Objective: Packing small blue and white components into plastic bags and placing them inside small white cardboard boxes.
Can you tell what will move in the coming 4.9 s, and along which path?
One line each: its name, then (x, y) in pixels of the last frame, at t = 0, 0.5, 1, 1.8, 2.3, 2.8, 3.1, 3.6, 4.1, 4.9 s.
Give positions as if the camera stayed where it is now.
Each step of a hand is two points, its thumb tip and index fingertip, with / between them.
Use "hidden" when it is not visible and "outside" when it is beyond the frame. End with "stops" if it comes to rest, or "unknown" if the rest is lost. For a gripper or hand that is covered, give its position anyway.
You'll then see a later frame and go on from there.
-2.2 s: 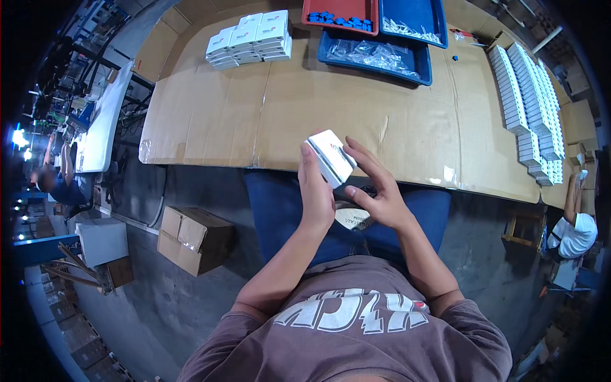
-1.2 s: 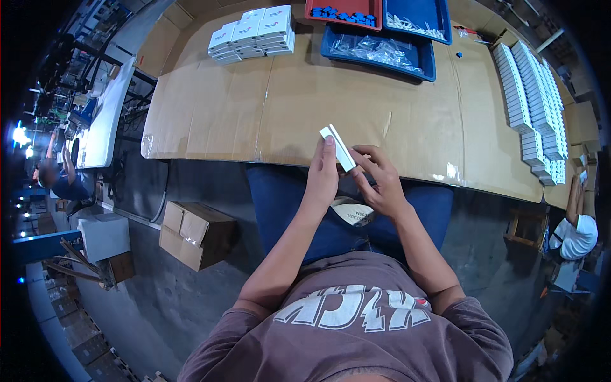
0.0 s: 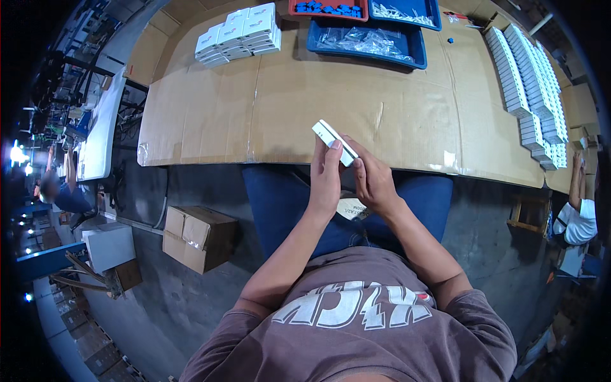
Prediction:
white square plastic box base: (333, 144) (344, 142) (351, 149) (341, 141) (338, 143) (342, 150) (339, 155) (331, 159) (329, 163) (326, 155)
white square plastic lid: (339, 139) (352, 139) (359, 146) (351, 144) (351, 144) (351, 144) (349, 149) (340, 151) (339, 153) (355, 151)
left hand: (334, 142)/(340, 134) (362, 176)/(331, 121) (361, 175)/(337, 121) (352, 159)/(339, 126) (352, 162)/(344, 132) (364, 174)/(333, 121) (351, 181)/(330, 125) (335, 172)/(325, 133) (327, 175)/(327, 138) (307, 154)/(329, 135)
right hand: (356, 158)/(348, 139) (355, 161)/(352, 132) (362, 147)/(355, 133) (354, 174)/(353, 135) (356, 174)/(353, 138) (352, 155)/(344, 140) (341, 162)/(341, 141) (339, 166)/(332, 150) (344, 162)/(330, 172) (357, 144)/(353, 165)

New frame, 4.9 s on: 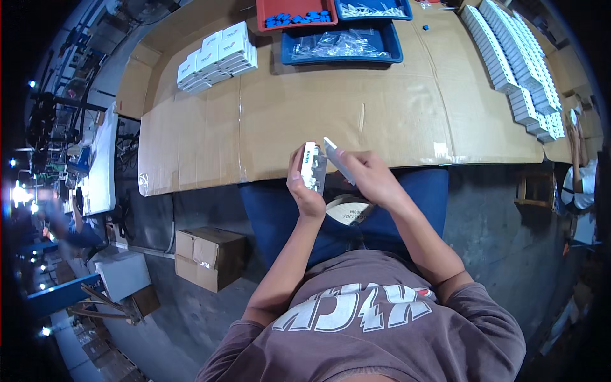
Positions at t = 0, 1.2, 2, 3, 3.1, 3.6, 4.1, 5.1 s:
white square plastic box base: (312, 167) (321, 135) stops
white square plastic lid: (338, 159) (367, 127) stops
small clear plastic bag: hidden hidden hidden (312, 40) (312, 37) (341, 104) (345, 124) (335, 135)
left hand: (291, 170)/(312, 146) (321, 152)/(296, 118) (318, 141)/(299, 124) (329, 145)/(303, 127) (328, 146)/(302, 128) (308, 124)/(313, 119) (331, 141)/(331, 136) (335, 152)/(333, 146)
right hand: (339, 152)/(340, 172) (369, 139)/(376, 123) (386, 123)/(385, 116) (316, 37)/(318, 37) (320, 36)/(321, 35) (359, 105)/(367, 98) (363, 129)/(373, 127) (343, 140)/(345, 139)

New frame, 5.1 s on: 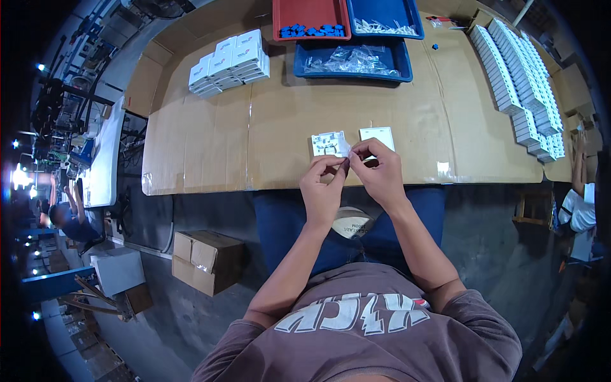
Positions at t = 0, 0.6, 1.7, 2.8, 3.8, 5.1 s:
small clear plastic bag: (345, 150) (345, 153) (339, 158) (336, 172) (338, 193) (335, 184)
left hand: (343, 166)/(342, 160) (345, 165)/(343, 163) (331, 152)/(337, 151) (344, 180)/(341, 162) (336, 171)/(350, 175) (328, 169)/(348, 181)
right hand: (352, 155)/(354, 154) (352, 154)/(352, 146) (351, 161)/(347, 152) (350, 166)/(355, 158) (348, 169)/(338, 193) (372, 91)/(371, 92)

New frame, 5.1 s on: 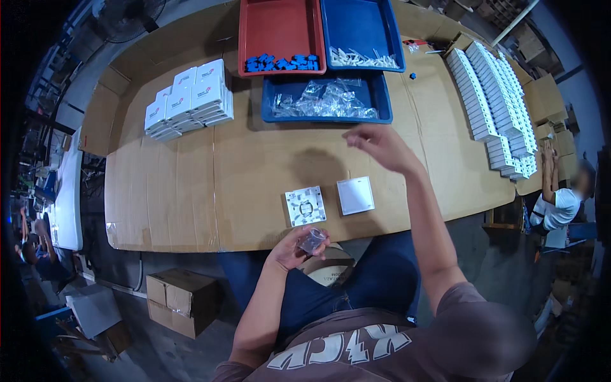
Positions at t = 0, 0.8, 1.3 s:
right hand: (351, 141)/(349, 139) (359, 55)/(365, 52) (359, 92)/(357, 94)

